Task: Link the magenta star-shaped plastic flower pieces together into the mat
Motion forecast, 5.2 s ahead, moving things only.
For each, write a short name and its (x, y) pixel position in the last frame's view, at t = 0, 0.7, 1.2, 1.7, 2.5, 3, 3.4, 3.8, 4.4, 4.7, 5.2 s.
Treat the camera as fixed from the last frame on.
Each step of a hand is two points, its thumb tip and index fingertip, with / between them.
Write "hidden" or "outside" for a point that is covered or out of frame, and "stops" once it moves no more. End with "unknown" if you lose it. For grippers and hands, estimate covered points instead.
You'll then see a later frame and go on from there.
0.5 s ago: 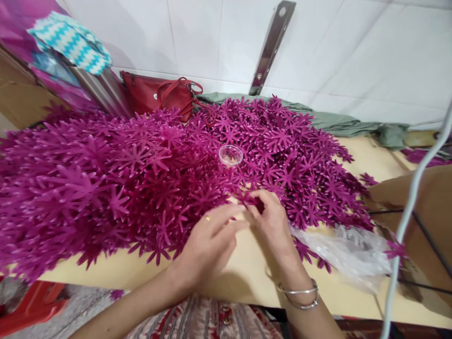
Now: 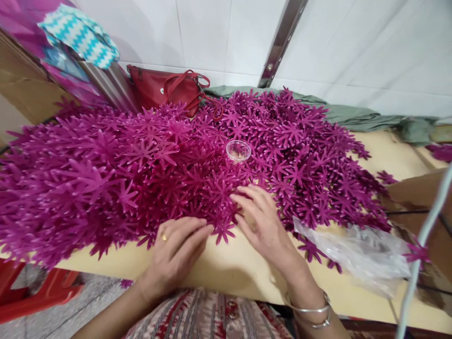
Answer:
magenta star-shaped plastic flower piece: hidden hidden hidden (232, 211) (230, 190) (233, 192) (237, 191) (236, 193) (237, 188) (247, 185) (247, 187)
left hand: (199, 238)/(211, 228) (196, 216)/(207, 204) (211, 198)/(218, 194) (175, 162)/(189, 160) (221, 180)/(220, 180) (242, 194)/(236, 203) (236, 192)/(233, 203) (232, 191)/(235, 202) (237, 188)/(229, 196) (240, 190)/(233, 198) (234, 187)/(227, 194)
right hand: (239, 213)/(231, 195) (266, 205)/(254, 197) (257, 210)/(245, 201) (230, 214)/(227, 195) (239, 187)/(233, 179) (239, 191)/(235, 183) (245, 184)/(243, 184) (239, 190)/(240, 192) (242, 194)/(241, 189) (258, 183)/(258, 184) (261, 180)/(268, 180)

